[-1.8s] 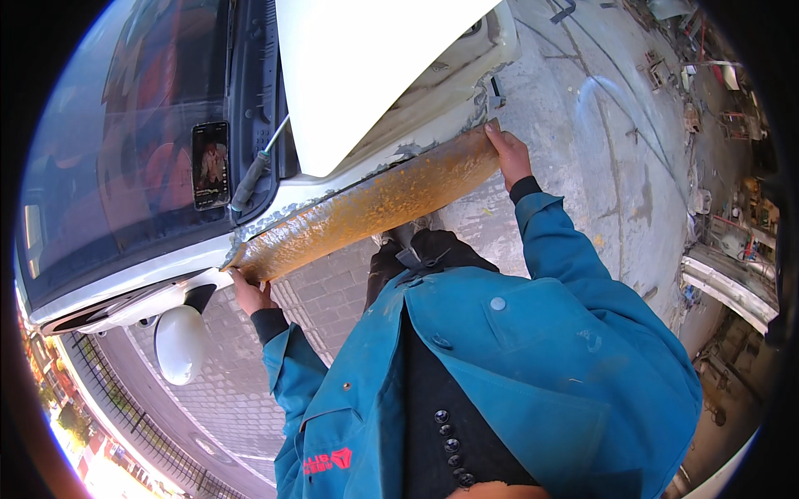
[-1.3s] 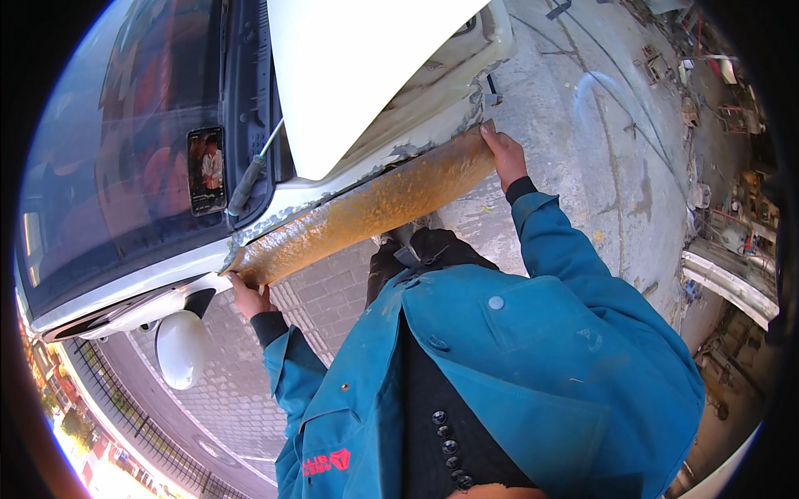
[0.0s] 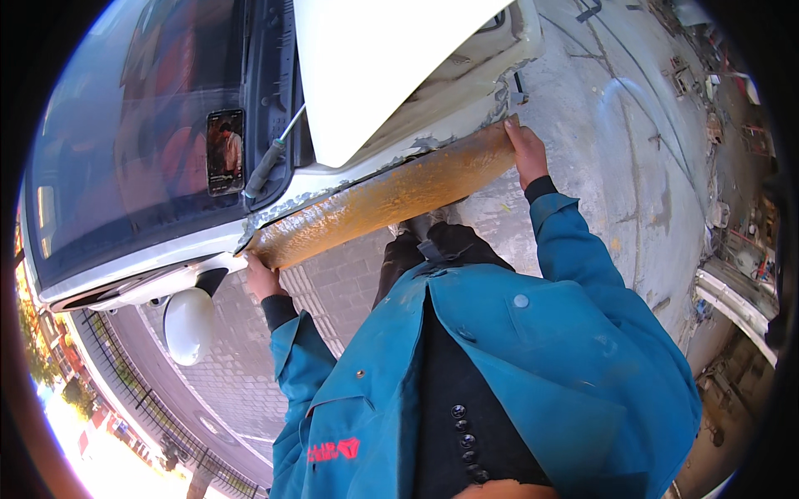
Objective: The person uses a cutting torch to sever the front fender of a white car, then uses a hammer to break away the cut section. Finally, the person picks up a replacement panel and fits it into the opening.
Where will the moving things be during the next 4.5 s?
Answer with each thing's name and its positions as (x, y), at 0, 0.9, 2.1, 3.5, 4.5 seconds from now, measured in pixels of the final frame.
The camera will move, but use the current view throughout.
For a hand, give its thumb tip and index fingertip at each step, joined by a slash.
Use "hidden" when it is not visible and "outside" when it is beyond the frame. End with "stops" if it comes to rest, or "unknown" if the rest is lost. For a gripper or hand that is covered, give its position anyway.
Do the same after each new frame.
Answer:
rusty brown metal fender panel: (385, 201) (381, 204) (376, 204) stops
left hand: (251, 250)/(255, 251) (269, 239)/(264, 253) (274, 228)/(267, 252) (261, 241)/(260, 257) (268, 244)/(267, 263)
right hand: (508, 120)/(506, 139) (514, 121)/(508, 134) (523, 117)/(520, 121) (534, 121)/(528, 125) (550, 119)/(540, 120)

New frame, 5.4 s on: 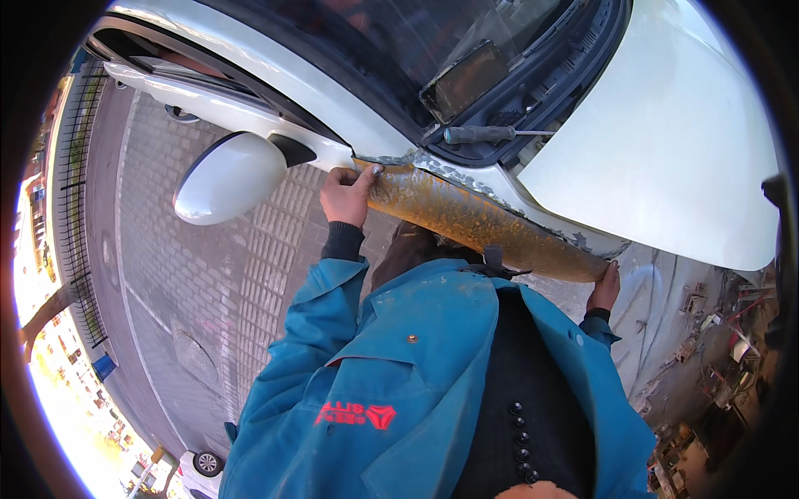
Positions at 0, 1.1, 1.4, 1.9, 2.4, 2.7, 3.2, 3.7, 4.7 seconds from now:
rusty brown metal fender panel: (477, 222) (481, 222) (482, 223) (485, 217) (491, 207) (491, 208) (485, 216) (486, 215) (483, 225)
left hand: (377, 167)/(357, 181) (382, 167)/(356, 183) (384, 166)/(355, 184) (391, 161)/(361, 179) (399, 158)/(369, 175) (393, 159)/(366, 170) (346, 164)/(346, 166) (379, 184)/(374, 197) (376, 177)/(373, 193)
right hand: (616, 263)/(604, 259) (624, 265)/(613, 261) (624, 262)/(612, 258) (627, 256)/(617, 256) (635, 252)/(626, 255) (636, 252)/(625, 251) (633, 255)/(624, 259) (631, 255)/(620, 259) (627, 260)/(613, 260)

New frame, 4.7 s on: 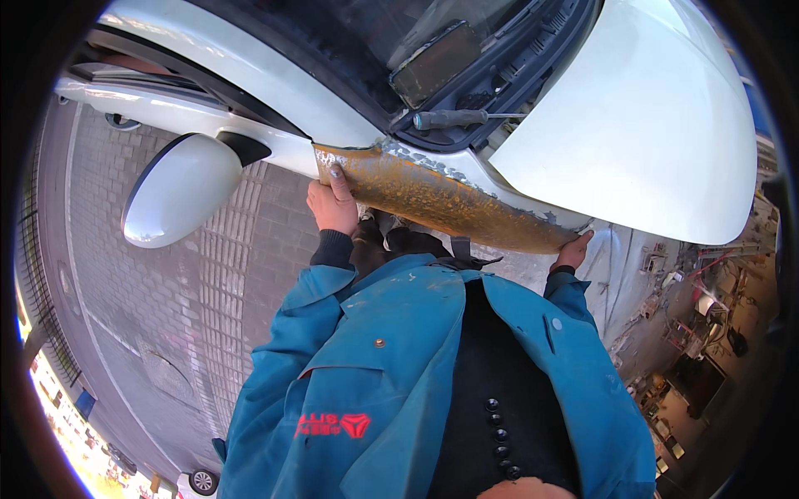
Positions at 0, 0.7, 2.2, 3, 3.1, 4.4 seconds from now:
rusty brown metal fender panel: (447, 207) (448, 208) (444, 209) (410, 212) (410, 212) (419, 216)
left hand: (335, 167)/(330, 184) (342, 153)/(284, 146) (349, 147)/(297, 135) (346, 162)/(294, 140) (349, 162)/(291, 141) (355, 176)/(335, 186)
right hand: (591, 231)/(576, 230) (584, 231)/(567, 233) (560, 232)/(566, 228) (380, 145)/(407, 140) stops

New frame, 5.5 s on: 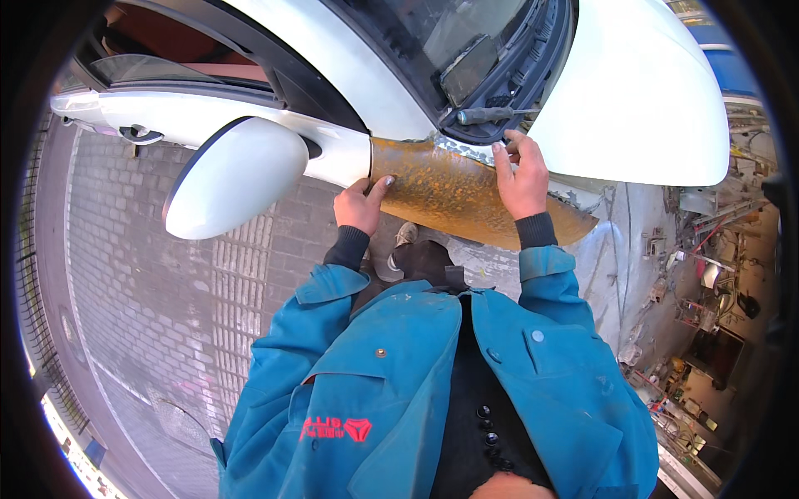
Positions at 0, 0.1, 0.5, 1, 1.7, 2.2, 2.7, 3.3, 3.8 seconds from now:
gray-handled screwdriver: (497, 114) (497, 114) (495, 113) (450, 215) (376, 222) (362, 220) (369, 218) (377, 213) (374, 219)
right hand: (494, 146)/(505, 135) (498, 134)/(507, 119) (478, 103)/(486, 106) (448, 250)/(444, 233) (378, 254)/(386, 221) (354, 249)/(369, 221) (361, 242)/(368, 216) (375, 236)/(377, 211) (369, 244)/(373, 219)

